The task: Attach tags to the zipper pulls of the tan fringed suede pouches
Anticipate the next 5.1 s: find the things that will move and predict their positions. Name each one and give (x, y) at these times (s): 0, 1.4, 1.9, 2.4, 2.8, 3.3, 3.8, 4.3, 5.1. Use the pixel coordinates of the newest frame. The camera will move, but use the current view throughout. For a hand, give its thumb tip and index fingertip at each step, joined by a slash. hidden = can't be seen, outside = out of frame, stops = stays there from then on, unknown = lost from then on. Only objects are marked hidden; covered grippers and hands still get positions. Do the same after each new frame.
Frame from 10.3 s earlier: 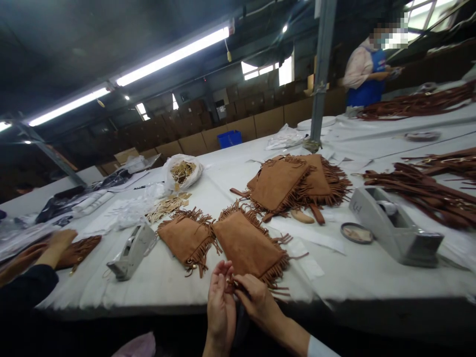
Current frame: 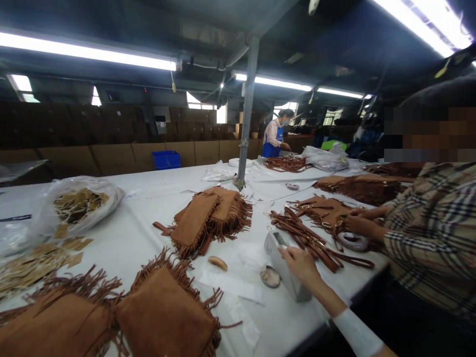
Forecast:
tan fringed suede pouch: hidden hidden hidden (170, 321) (167, 303) (168, 307) (165, 307) (162, 307) (166, 310)
gray tape dispenser: (286, 266) (272, 258) stops
small white tissue paper piece: hidden hidden hidden (228, 267) (177, 337) (184, 348) (196, 313) (186, 316) (185, 334)
right hand: (278, 250)/(280, 260) (260, 257)/(260, 258) (260, 249)/(260, 255) (235, 266)/(236, 267) (184, 341)/(189, 342) outside (187, 324)/(188, 332) (180, 319)/(183, 329) (172, 355)/outside

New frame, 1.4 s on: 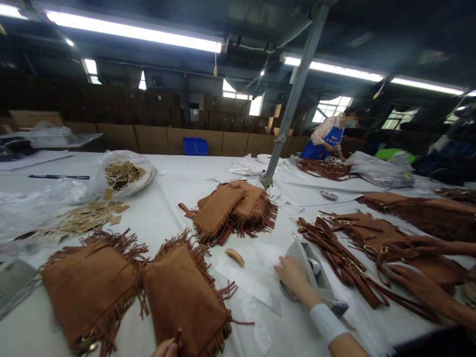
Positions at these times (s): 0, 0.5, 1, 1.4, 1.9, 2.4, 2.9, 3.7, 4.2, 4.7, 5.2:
tan fringed suede pouch: hidden hidden (186, 302) (185, 285) (185, 288) (183, 287) (180, 287) (184, 291) (188, 294) (190, 292) (190, 291)
small white tissue paper piece: hidden hidden (248, 268) (191, 319) (196, 332) (211, 304) (202, 303) (199, 320) outside outside outside
right hand: (280, 266)/(281, 267) (283, 258)/(281, 264) (256, 270)/(256, 270) (197, 326)/(200, 327) (190, 351)/outside (202, 311)/(201, 319) (196, 305)/(196, 314) (185, 335)/(186, 346) outside outside/(181, 349) outside/(183, 354)

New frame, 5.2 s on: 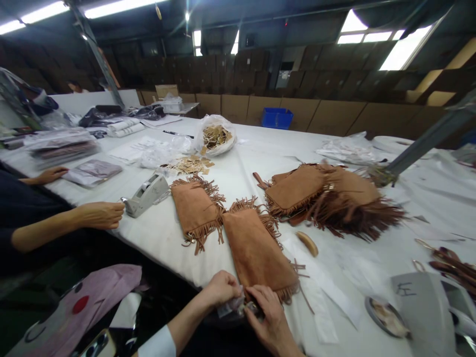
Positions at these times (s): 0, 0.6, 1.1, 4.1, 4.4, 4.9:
left hand: (243, 292)/(240, 296) (239, 289)/(241, 273) (241, 291)/(231, 252) (243, 302)/(236, 315) (237, 302)/(238, 311) (233, 306)/(237, 308)
right hand: (249, 306)/(246, 290) (241, 289)/(235, 267) unknown

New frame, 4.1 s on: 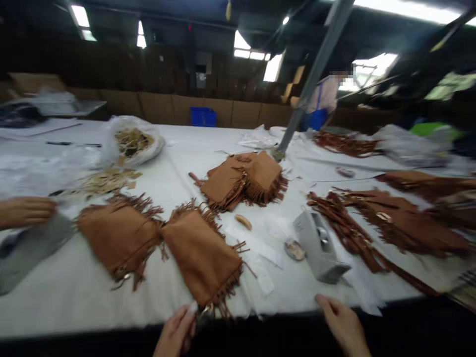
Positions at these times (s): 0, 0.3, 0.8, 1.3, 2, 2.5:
left hand: (197, 306)/(194, 324) (191, 311)/(195, 318) (188, 318)/(194, 315) (188, 314)/(195, 306) (186, 293)/(187, 304) (188, 292)/(184, 306)
right hand: (313, 295)/(311, 304) (211, 302)/(212, 316) (191, 303)/(200, 322) (192, 302)/(198, 317) (191, 299)/(202, 319) (197, 302)/(202, 298)

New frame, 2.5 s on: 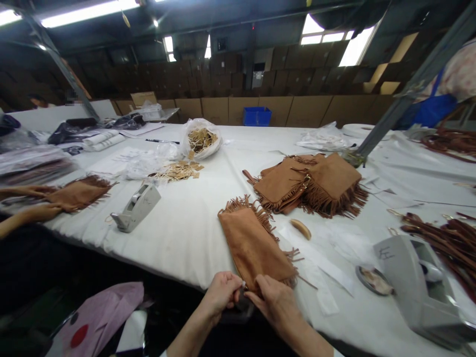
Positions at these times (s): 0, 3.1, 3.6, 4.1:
tan fringed suede pouch: (254, 248) (194, 182) stops
left hand: (244, 277)/(240, 289) (164, 186)/(173, 183) unknown
right hand: (250, 290)/(254, 289) (345, 178)/(348, 180) unknown

